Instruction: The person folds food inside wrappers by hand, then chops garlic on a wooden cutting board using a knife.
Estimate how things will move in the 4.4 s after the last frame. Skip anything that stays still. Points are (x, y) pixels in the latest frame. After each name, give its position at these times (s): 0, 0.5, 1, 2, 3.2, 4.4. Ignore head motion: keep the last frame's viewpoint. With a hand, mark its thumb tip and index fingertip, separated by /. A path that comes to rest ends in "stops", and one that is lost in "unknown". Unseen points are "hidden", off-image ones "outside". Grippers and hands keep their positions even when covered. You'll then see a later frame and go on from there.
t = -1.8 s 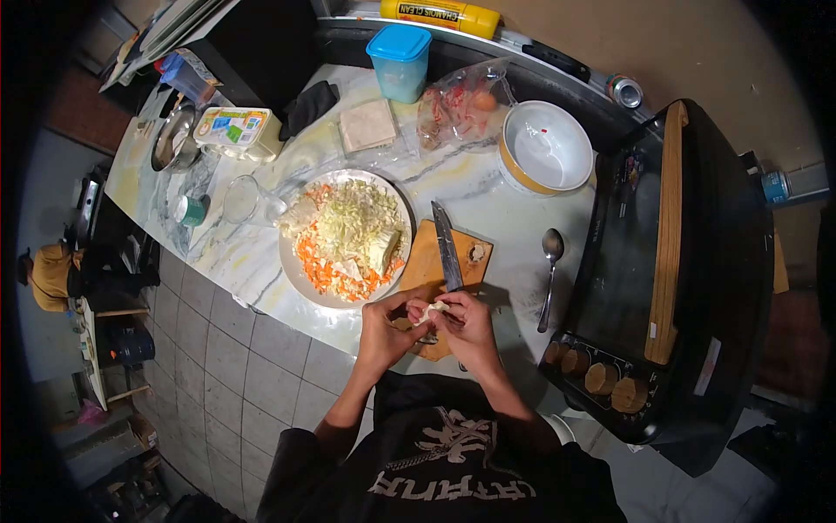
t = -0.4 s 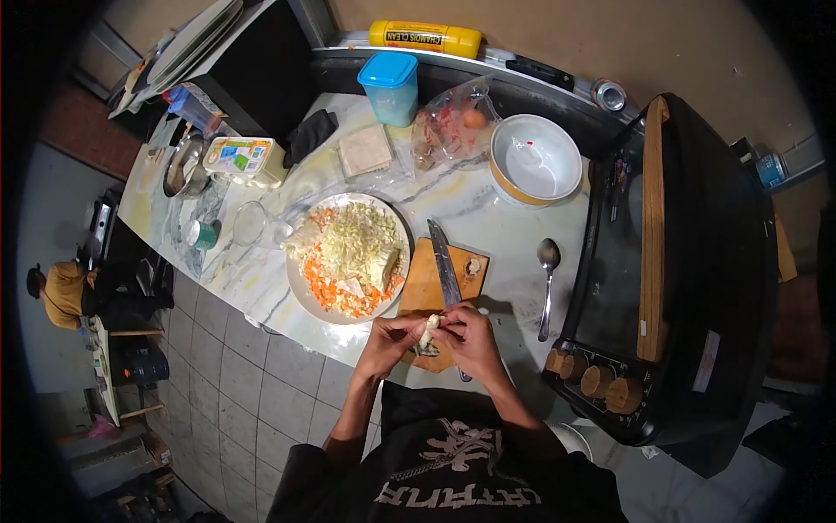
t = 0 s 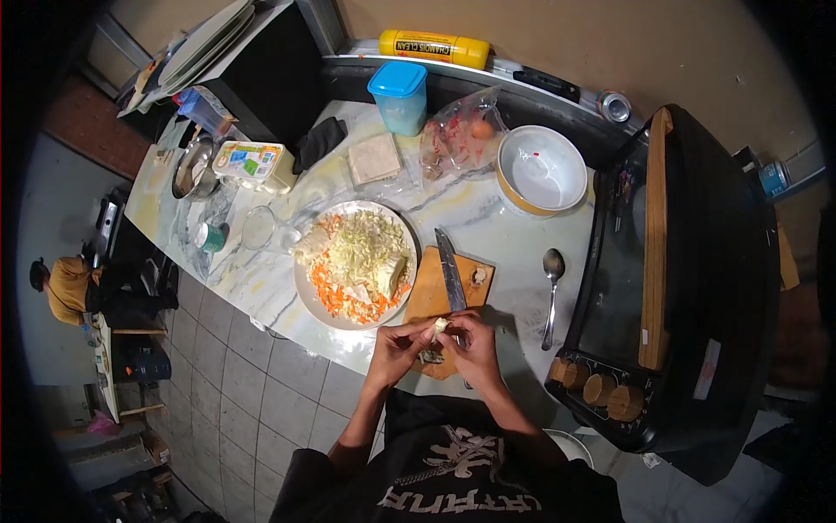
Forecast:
kitchen knife: (455, 294) (455, 294) (453, 303) (461, 330) stops
right hand: (438, 335)/(443, 328) (438, 330)/(447, 321) (457, 342)/(470, 331) (473, 362)/(481, 372) (463, 356)/(470, 365) (467, 349)/(473, 360)

